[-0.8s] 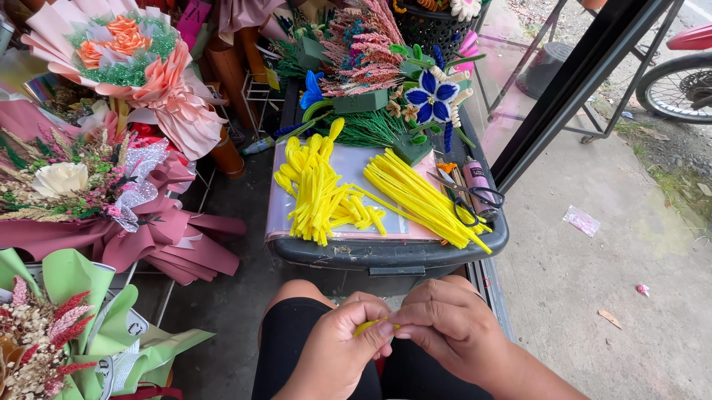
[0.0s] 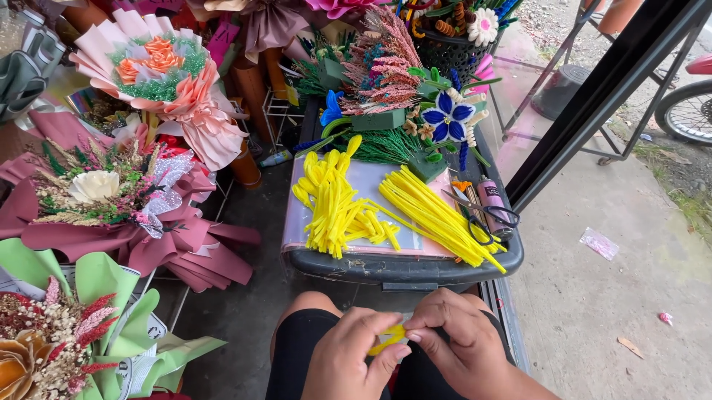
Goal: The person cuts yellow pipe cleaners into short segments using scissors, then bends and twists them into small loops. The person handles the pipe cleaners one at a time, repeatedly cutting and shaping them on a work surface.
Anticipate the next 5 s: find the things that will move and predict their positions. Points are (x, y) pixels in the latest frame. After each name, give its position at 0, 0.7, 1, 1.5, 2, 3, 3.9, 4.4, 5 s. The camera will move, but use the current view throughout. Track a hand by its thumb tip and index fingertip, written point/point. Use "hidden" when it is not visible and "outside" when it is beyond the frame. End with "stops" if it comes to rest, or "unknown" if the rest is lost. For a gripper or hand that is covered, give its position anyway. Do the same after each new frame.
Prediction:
short yellow pipe cleaner: (389, 337) (399, 334) (401, 339) (407, 338) (412, 335) (405, 339) (403, 239) stops
left hand: (407, 345)/(399, 317) (400, 343)/(399, 327) (407, 350)/(401, 326) (409, 355)/(397, 330) (397, 350)/(395, 322) (397, 354)/(379, 345) (338, 311)/(347, 313) (327, 226)/(320, 216) (326, 208)/(325, 219)
right hand: (410, 330)/(411, 326) (414, 328)/(413, 327) (421, 331)/(418, 329) (439, 331)/(436, 329) (441, 329)/(439, 324) (434, 330)/(429, 326) (422, 238)/(423, 238) (409, 272)/(415, 254) (414, 292)/(412, 281)

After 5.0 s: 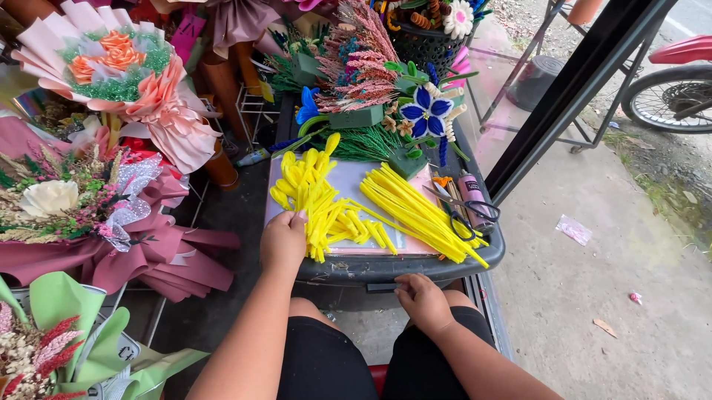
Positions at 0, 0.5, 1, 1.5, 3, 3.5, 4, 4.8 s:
short yellow pipe cleaner: (303, 211) (381, 270) (401, 279) (404, 285) (433, 318) (424, 329) (425, 339) (371, 297)
left hand: (303, 212)/(303, 223) (349, 290)/(357, 303) (378, 311)/(376, 301) (400, 320)/(400, 313) (422, 360)/(423, 351) (419, 361)/(419, 356) (420, 367)/(421, 363) (355, 306)/(352, 302)
right hand: (397, 291)/(396, 281) (412, 258)/(401, 242) (420, 300)/(416, 296) (416, 313)/(416, 299) (427, 341)/(417, 333) (438, 323)/(416, 321) (437, 317)/(426, 317) (386, 292)/(387, 291)

